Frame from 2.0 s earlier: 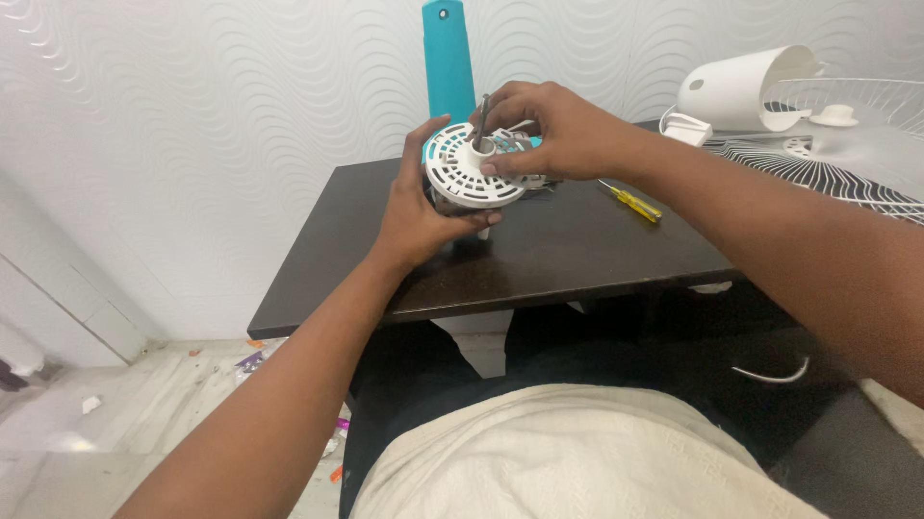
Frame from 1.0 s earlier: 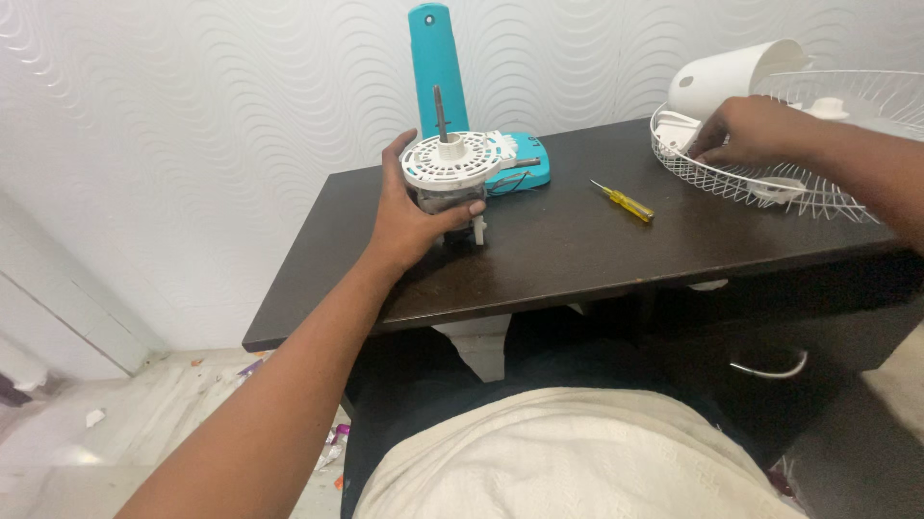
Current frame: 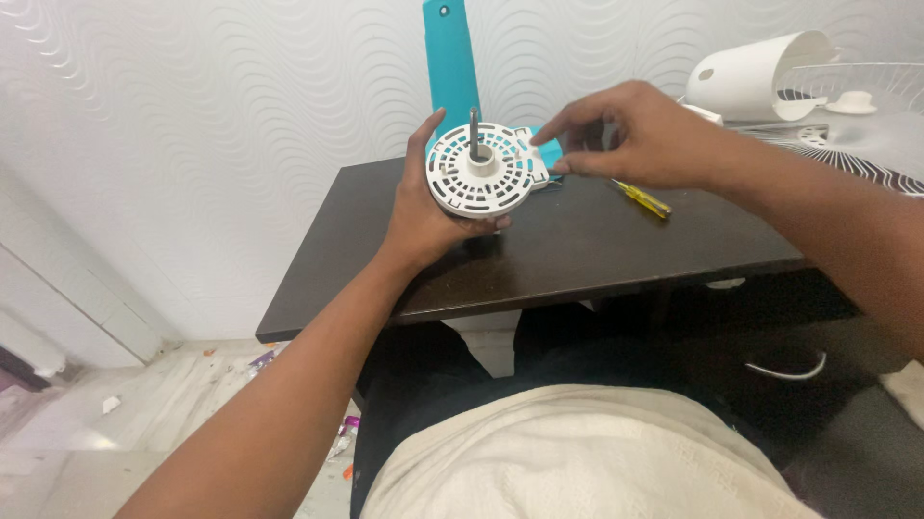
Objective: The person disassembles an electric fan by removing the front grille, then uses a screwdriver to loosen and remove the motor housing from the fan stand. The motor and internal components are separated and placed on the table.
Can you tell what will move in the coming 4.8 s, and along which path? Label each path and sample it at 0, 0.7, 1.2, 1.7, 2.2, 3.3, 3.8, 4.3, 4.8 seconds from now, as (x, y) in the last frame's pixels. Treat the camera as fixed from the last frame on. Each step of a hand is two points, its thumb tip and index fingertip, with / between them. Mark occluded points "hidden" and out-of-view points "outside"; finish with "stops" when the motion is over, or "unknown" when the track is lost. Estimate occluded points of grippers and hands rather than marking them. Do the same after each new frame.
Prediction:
left hand: (514, 223)/(442, 109) (513, 220)/(433, 105) (512, 214)/(435, 103) (516, 205)/(428, 106) (521, 192)/(423, 126) (519, 226)/(450, 111) (523, 225)/(453, 114) (521, 223)/(466, 134) (518, 222)/(468, 141)
right hand: (563, 170)/(545, 143) (518, 210)/(504, 183) (505, 215)/(494, 185) (517, 202)/(505, 179) (519, 174)/(510, 159) (549, 200)/(534, 183) (547, 209)/(536, 191) stops

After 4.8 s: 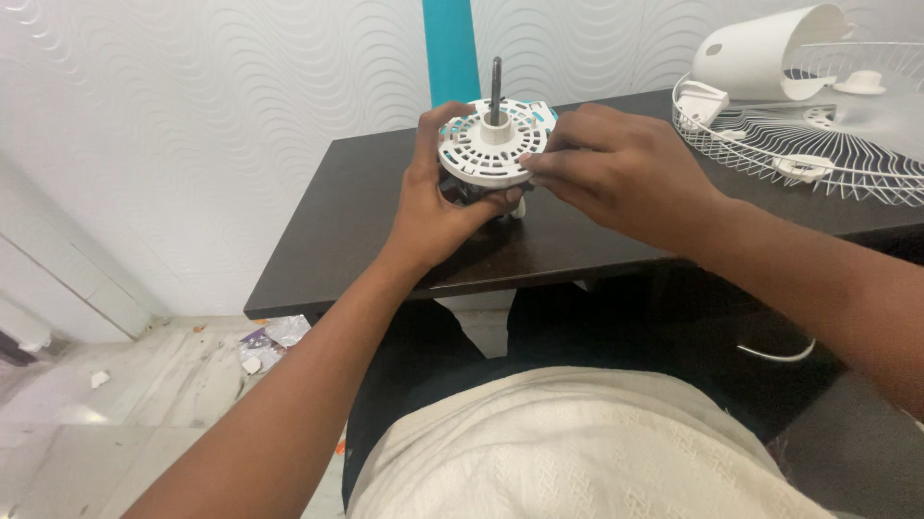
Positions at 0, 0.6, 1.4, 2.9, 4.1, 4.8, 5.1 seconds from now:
right hand: (542, 186)/(533, 165) (538, 183)/(529, 161) (541, 181)/(532, 158) (525, 140)/(517, 126) (523, 146)/(514, 134) (516, 148)/(512, 139) (518, 150)/(514, 143)

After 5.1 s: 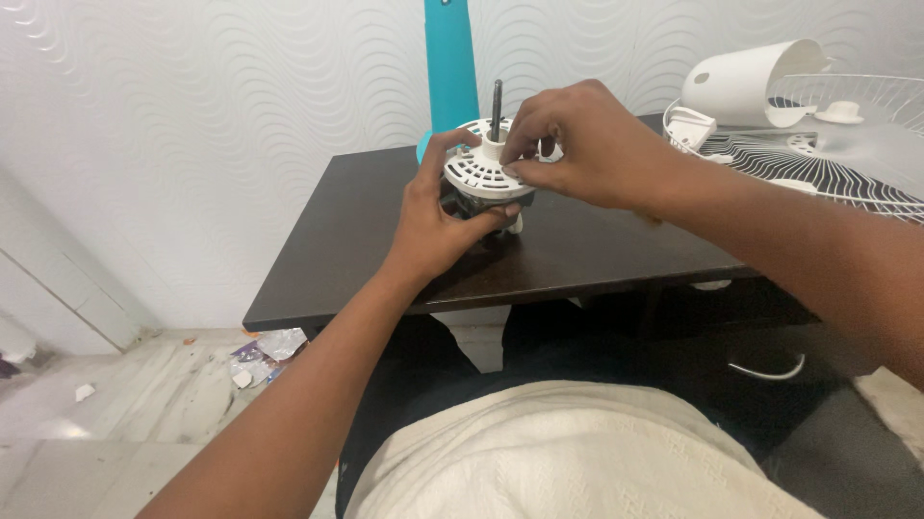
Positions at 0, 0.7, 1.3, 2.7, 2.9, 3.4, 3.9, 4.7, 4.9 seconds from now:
yellow screwdriver: (646, 210) (646, 210) hidden hidden hidden (624, 192) (601, 16) (533, 60) (530, 64)
left hand: (516, 209)/(477, 140) (514, 209)/(475, 140) (519, 210)/(482, 139) (516, 212)/(479, 141) (516, 210)/(477, 142) (513, 210)/(466, 126) (516, 209)/(454, 110) stops
right hand: (517, 172)/(514, 165) (520, 166)/(511, 155) (515, 177)/(510, 167) (513, 169)/(509, 161) (517, 166)/(513, 158) (635, 205)/(647, 196) (608, 38)/(624, 9) (540, 52)/(528, 22) (540, 53)/(524, 24)

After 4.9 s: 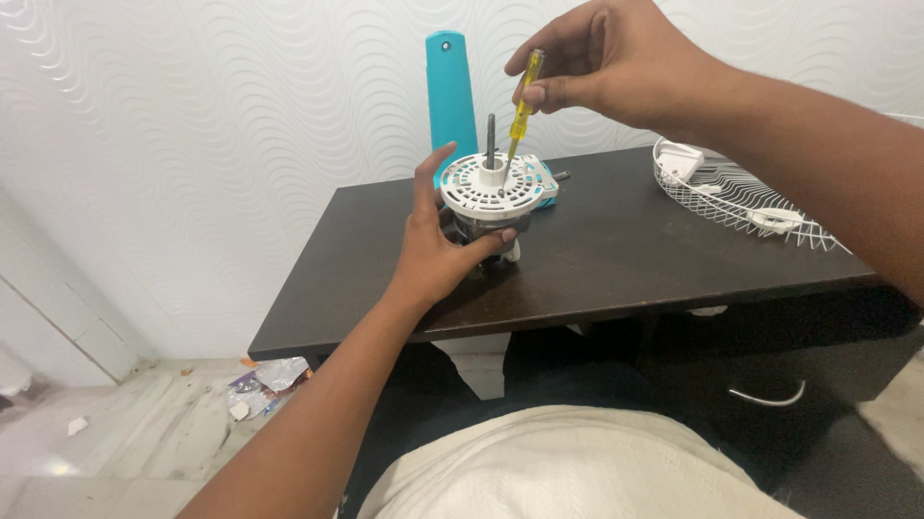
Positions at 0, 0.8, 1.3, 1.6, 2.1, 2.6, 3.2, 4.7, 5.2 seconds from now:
yellow screwdriver: (523, 110) (516, 114) (510, 118) (513, 120) (504, 124) (503, 126) (512, 141) (527, 136) (519, 142)
left hand: (513, 237)/(449, 145) (509, 234)/(469, 167) (510, 235)/(469, 172) (511, 235)/(471, 173) stops
right hand: (532, 97)/(517, 71) (521, 102)/(510, 75) (510, 105)/(514, 68) (501, 107)/(524, 71) (496, 133)/(507, 103) (503, 143)/(499, 121) (519, 135)/(539, 113) (527, 163)/(519, 123) (522, 167)/(523, 135)

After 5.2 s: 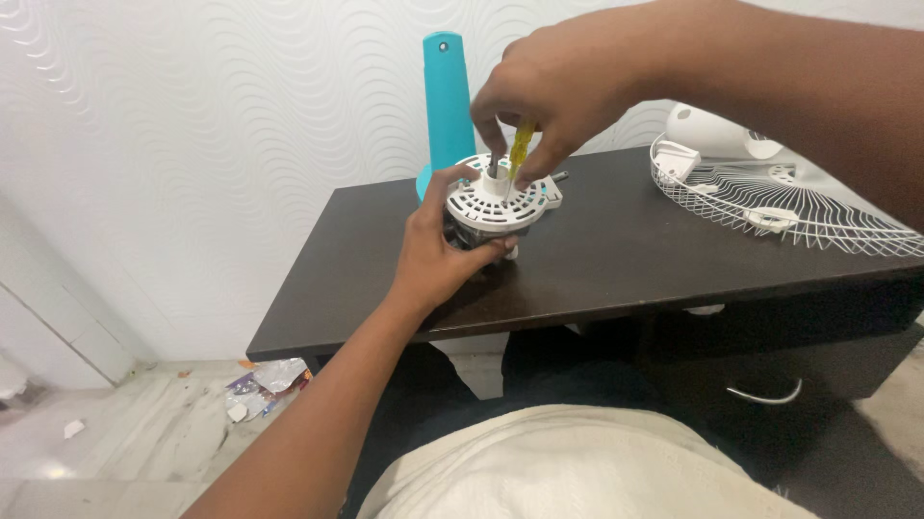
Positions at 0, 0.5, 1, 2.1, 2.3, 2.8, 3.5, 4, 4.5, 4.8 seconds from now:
yellow screwdriver: (520, 147) (520, 178) (618, 97) (531, 180) (534, 176) (592, 96) (530, 135) (522, 153) (534, 154) (518, 175)
left hand: (516, 241)/(477, 176) (519, 247)/(475, 186) (519, 247)/(457, 161) (518, 250)/(480, 178) (518, 249)/(482, 183) (520, 246)/(474, 184) stops
right hand: (523, 172)/(523, 139) (516, 169)/(535, 149) (548, 73)/(557, 87) (528, 261)/(507, 170) (533, 250)/(507, 165) (574, 96)/(565, 87) (526, 132)/(524, 106) (500, 154)/(532, 120) (548, 171)/(541, 140) (537, 168)/(551, 145)

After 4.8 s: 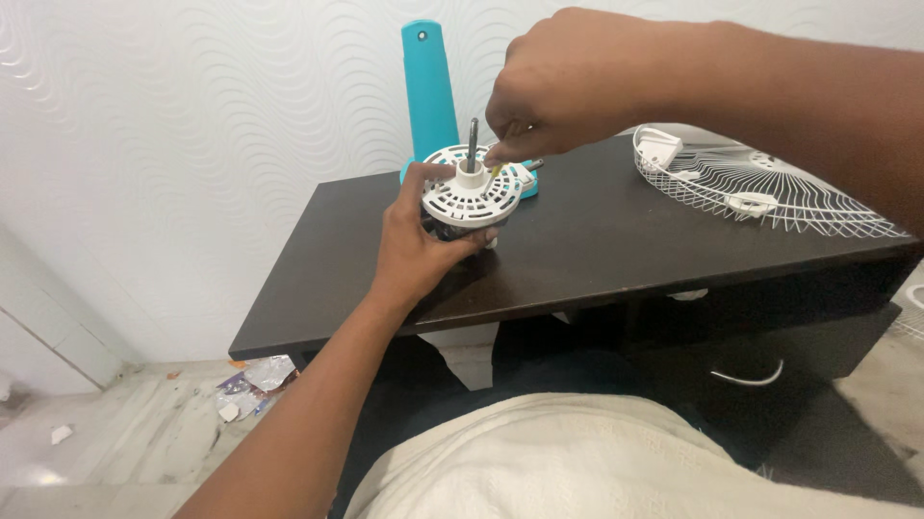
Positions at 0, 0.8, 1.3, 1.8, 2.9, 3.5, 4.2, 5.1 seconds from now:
yellow screwdriver: (498, 166) (505, 147) (566, 174) (615, 232) stops
small metal screw: hidden hidden hidden hidden hidden (538, 122) (498, 152) (491, 152)
right hand: (518, 158)/(531, 135) (520, 169)/(499, 150) (574, 174)/(574, 176) (634, 168)/(645, 153) (673, 157)/(674, 146) (548, 124)/(553, 115) (510, 160)/(508, 147) (503, 159)/(496, 144)

